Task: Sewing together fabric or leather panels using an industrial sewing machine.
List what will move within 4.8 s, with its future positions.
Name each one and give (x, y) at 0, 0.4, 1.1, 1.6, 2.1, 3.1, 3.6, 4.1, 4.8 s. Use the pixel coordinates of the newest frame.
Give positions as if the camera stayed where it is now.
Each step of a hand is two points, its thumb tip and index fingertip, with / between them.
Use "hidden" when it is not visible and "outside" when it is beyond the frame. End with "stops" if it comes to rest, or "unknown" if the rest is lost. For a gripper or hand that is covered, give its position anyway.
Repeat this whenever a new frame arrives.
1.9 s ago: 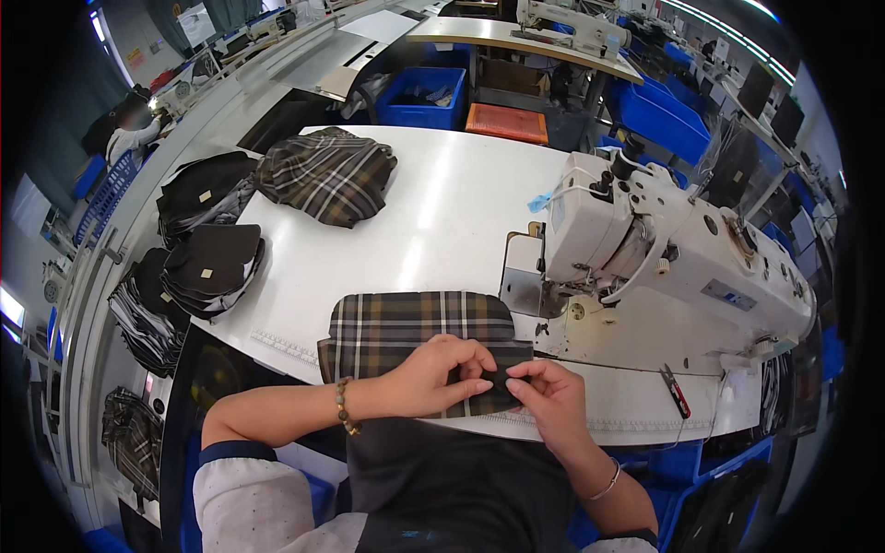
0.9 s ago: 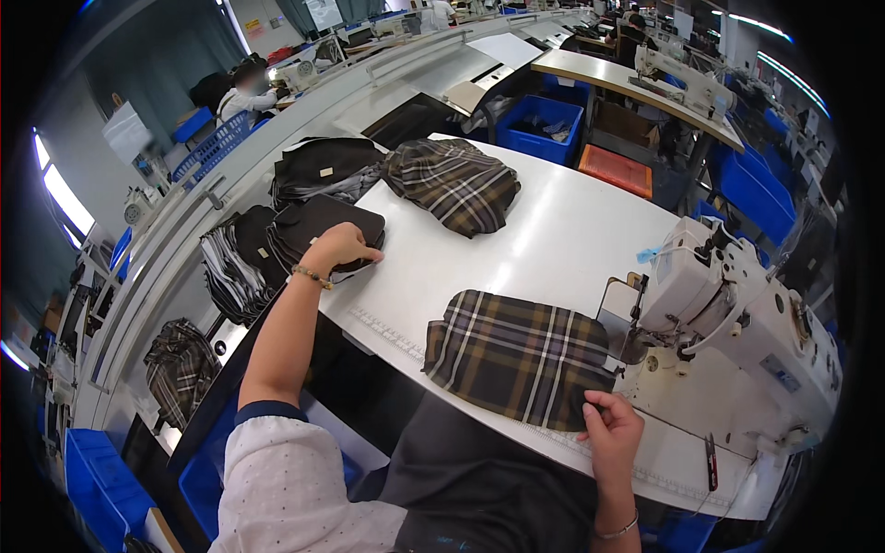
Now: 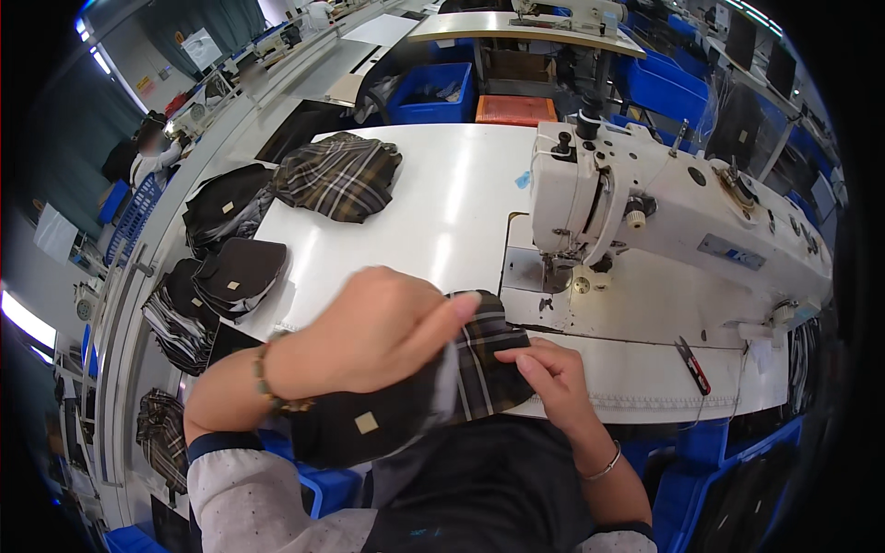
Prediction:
plaid fabric panel: (477, 362) (499, 329) (483, 320) (505, 299) hidden hidden hidden hidden hidden
black fabric panel with beige label: (373, 404) (440, 390) (449, 385) (465, 373) (467, 387) (465, 390) (465, 390) (456, 384) (446, 373)
left hand: (458, 311)/(407, 339) (485, 348)/(469, 328) (462, 367)/(437, 350) (492, 332)/(474, 323) (509, 350)/(492, 337) (516, 346)/(515, 340) (517, 347)/(516, 336) (508, 333)/(506, 327) (494, 308)/(486, 309)
right hand: (514, 366)/(503, 354) (511, 358)/(509, 356) (523, 363)/(529, 356) (540, 337)/(552, 336) (539, 354)/(546, 349) (535, 349)/(543, 346) (533, 348)/(540, 350) (531, 357)/(536, 354) (528, 363)/(518, 356)

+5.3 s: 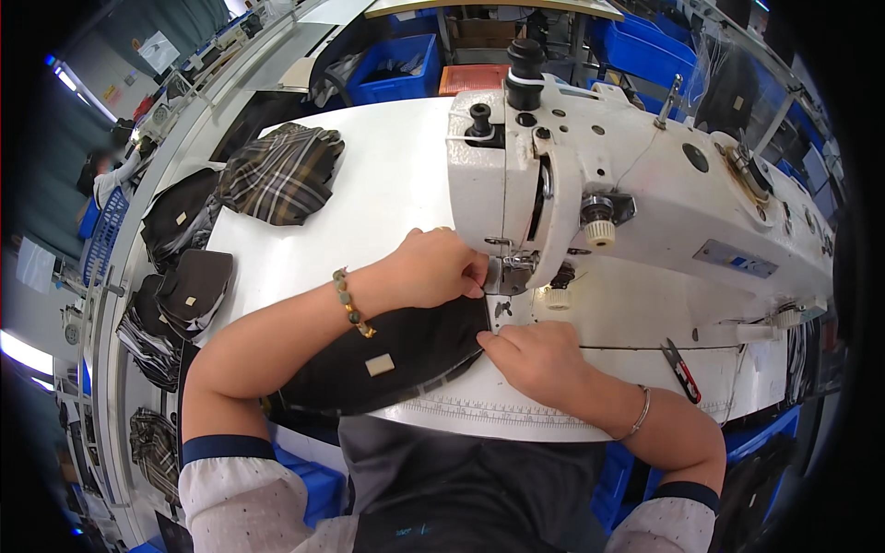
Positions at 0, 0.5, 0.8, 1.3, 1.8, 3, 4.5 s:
plaid fabric panel: (422, 387) (415, 340) (418, 336) (378, 278) (338, 216) (317, 289) (321, 288)
black fabric panel with beige label: (384, 348) (401, 289) (406, 285) (399, 268) (399, 253) (405, 267) (406, 263)
left hand: (473, 293)/(472, 285) (489, 249)/(512, 224) (491, 245)/(514, 220) (457, 313)/(483, 284) (462, 291)/(480, 285) (472, 322)/(485, 303) (461, 310)/(475, 275)
right hand: (496, 355)/(485, 341) (519, 314)/(502, 294) (518, 310)/(503, 292) (511, 300)/(505, 296) (516, 333)/(489, 306) (507, 354)/(488, 332) (515, 340)/(497, 315)

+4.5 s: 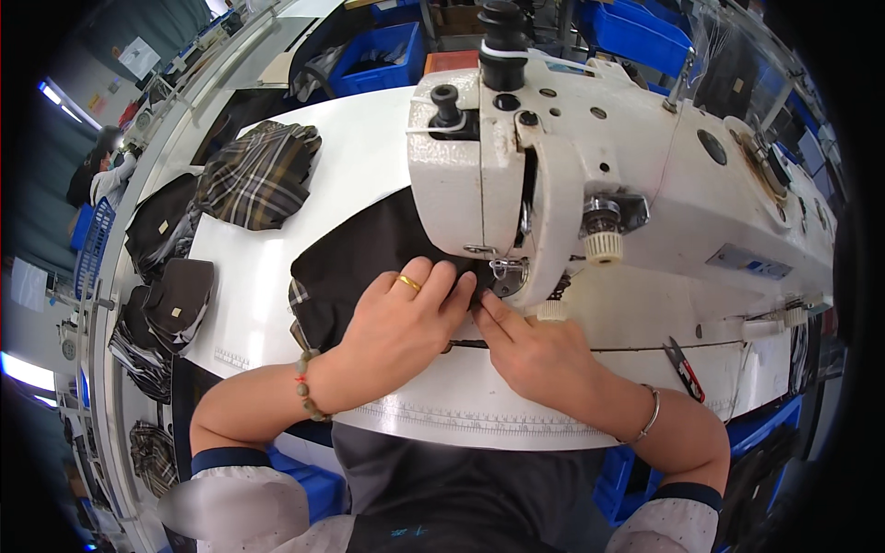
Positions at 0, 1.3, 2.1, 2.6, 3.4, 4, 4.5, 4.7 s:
plaid fabric panel: (299, 297) (397, 409) (421, 423) (443, 407) hidden hidden hidden hidden
black fabric panel with beige label: (387, 265) (418, 294) (418, 304) (421, 296) (419, 281) (416, 263) stops
left hand: (448, 313)/(462, 276) (458, 336)/(490, 287) (450, 359)/(479, 318) (442, 367)/(476, 322) (458, 350)/(483, 314) (449, 339)/(470, 324) (457, 355)/(481, 342) (458, 353)/(481, 341)
right hand: (508, 341)/(487, 316) (466, 388)/(481, 325) (492, 380)/(485, 359) (486, 379)/(481, 358) (495, 377)/(496, 362) (492, 378)/(488, 359) (493, 394)/(485, 374) (494, 392)/(487, 373)

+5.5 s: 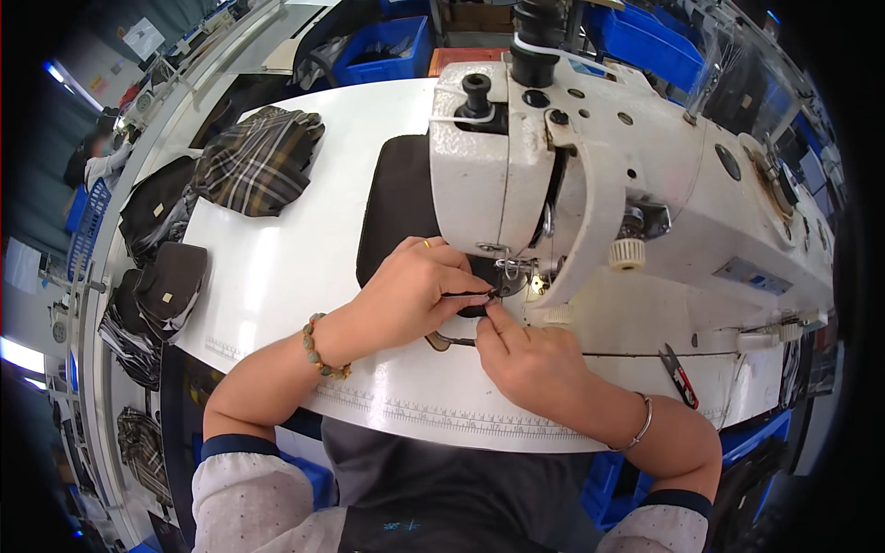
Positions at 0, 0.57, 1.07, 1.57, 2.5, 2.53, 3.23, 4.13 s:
black fabric panel with beige label: (418, 218) (419, 216) (418, 218) (416, 216) (409, 224) (408, 224) (398, 231) (387, 248)
left hand: (467, 306)/(483, 293) (463, 317)/(476, 301) (465, 326)/(474, 311) (472, 308)/(478, 294) (466, 311)/(474, 296) (467, 312)/(473, 297) (457, 321)/(473, 300) (472, 318)/(485, 301)
right hand: (498, 348)/(493, 326) (492, 365)/(478, 340) (490, 370)/(473, 345) (497, 353)/(485, 330) (492, 354)/(477, 333) (493, 355)/(478, 334) (495, 351)/(485, 329) (502, 351)/(489, 324)

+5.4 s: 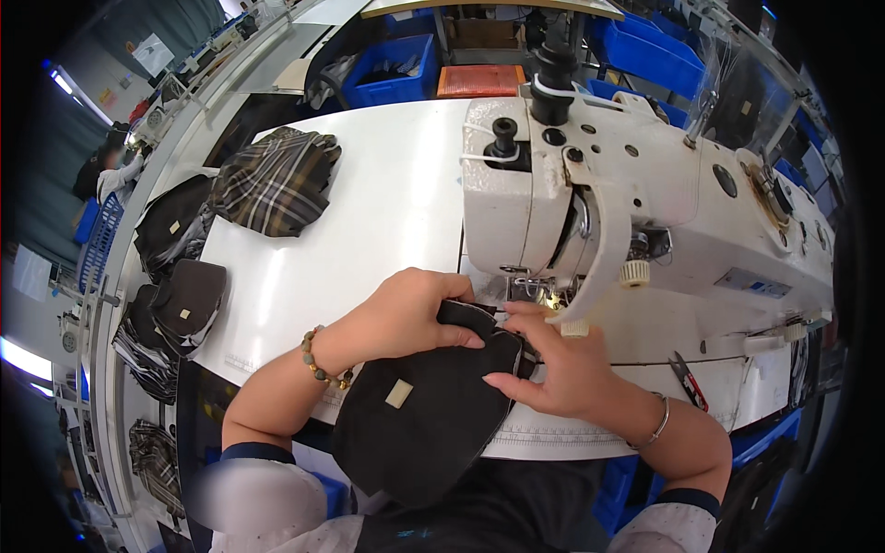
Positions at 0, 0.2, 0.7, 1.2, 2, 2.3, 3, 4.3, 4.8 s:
black fabric panel with beige label: (426, 405) (431, 407) (429, 408) (425, 411) (435, 407) (430, 407) (388, 392) (409, 261) (411, 255)
left hand: (473, 345)/(463, 308) (471, 347)/(454, 326) (468, 348)/(452, 340) (468, 364)/(456, 351) (476, 373)/(482, 360) (472, 371)/(481, 362) (467, 374)/(472, 367) (495, 300)/(503, 272) (483, 331)/(492, 314)
right hand: (490, 378)/(513, 330) (498, 372)/(516, 339) (503, 368)/(533, 348) (501, 375)/(517, 375) (503, 381)/(523, 386) (497, 383)/(520, 384) (504, 385)/(486, 376) (530, 333)/(514, 309) (530, 349)/(508, 322)

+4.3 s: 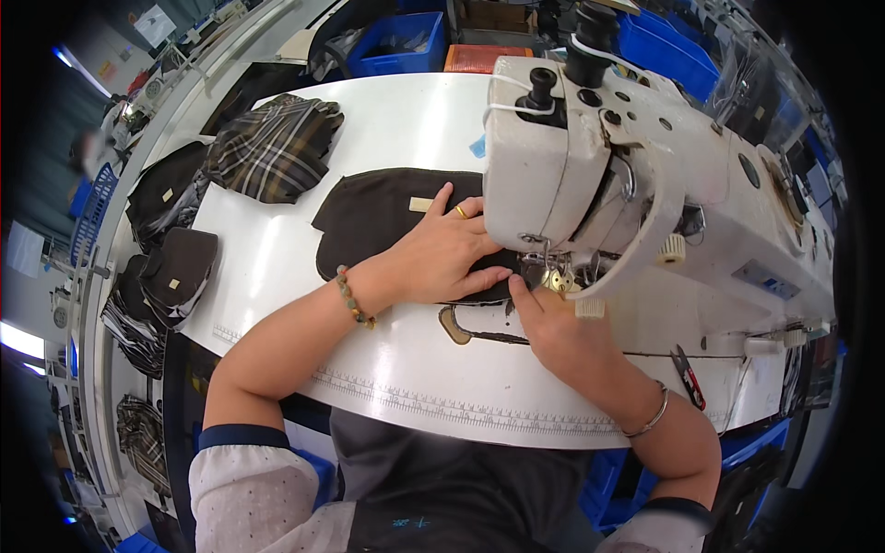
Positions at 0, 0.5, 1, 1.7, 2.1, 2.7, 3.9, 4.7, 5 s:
black fabric panel with beige label: (412, 232) (415, 226) (406, 250) (427, 316) (428, 321) (433, 327) (445, 281) (446, 259) (451, 245)
left hand: (500, 278)/(509, 250) (485, 310)/(496, 293) (485, 301)/(502, 277) (436, 433)/(452, 379) (420, 433)/(431, 424) (421, 428)/(437, 419) (489, 349)/(509, 315) (476, 357)/(491, 339) (481, 342)/(496, 327)
right hand: (534, 315)/(519, 289) (532, 332)/(513, 302) (530, 334)/(515, 300) (529, 330)/(520, 302) (525, 349)/(524, 345) (485, 411)/(482, 410) (505, 377)/(506, 364) (523, 367)/(508, 346) (529, 348)/(512, 324)

